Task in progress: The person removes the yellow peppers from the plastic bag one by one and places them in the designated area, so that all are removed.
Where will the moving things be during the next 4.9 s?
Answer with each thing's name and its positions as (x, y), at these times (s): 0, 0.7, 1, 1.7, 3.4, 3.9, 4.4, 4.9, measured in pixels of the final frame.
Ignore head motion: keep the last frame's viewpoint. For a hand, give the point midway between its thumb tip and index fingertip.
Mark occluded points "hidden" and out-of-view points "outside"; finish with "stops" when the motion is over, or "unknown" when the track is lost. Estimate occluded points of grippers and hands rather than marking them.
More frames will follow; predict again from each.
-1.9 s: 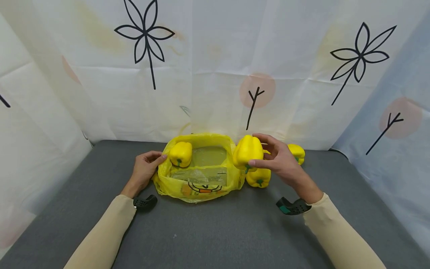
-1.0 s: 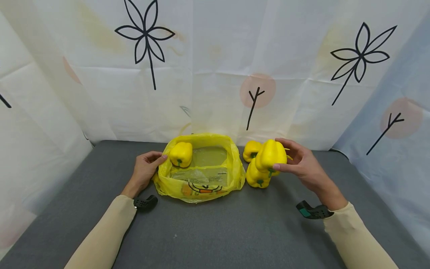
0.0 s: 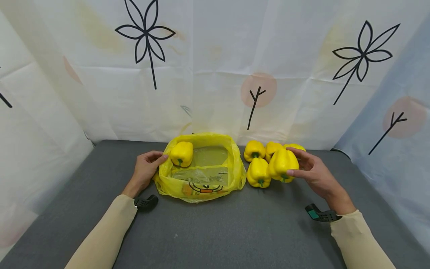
right hand: (286, 160) (291, 163) (288, 166) (285, 168) (288, 165) (291, 162) (293, 158) (292, 149)

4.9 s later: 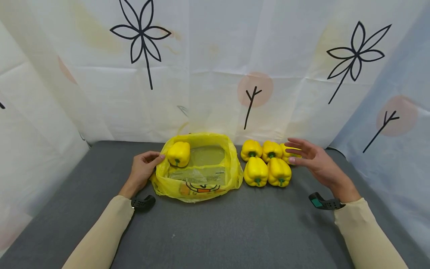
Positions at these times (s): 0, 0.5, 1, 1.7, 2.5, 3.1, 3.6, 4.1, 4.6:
right hand: (288, 148) (278, 141) (263, 137) (240, 133) (215, 133) (197, 136) (187, 142) (182, 144) (179, 145)

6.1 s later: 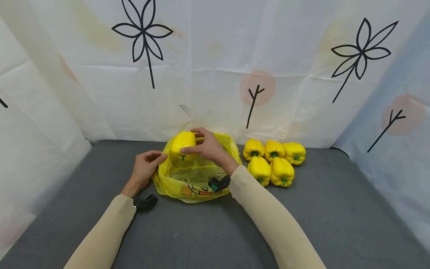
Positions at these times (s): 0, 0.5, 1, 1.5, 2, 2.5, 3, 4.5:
yellow bell pepper: (183, 146) (188, 142) (197, 142) (209, 144) (225, 146) (244, 146) (264, 146) (309, 160)
right hand: (185, 140) (190, 137) (199, 137) (211, 140) (228, 142) (248, 142) (269, 141) (314, 153)

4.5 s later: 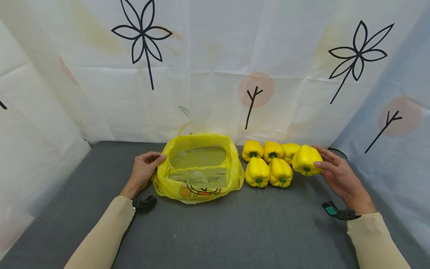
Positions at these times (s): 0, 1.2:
yellow bell pepper: (307, 161) (304, 176)
right hand: (313, 154) (306, 169)

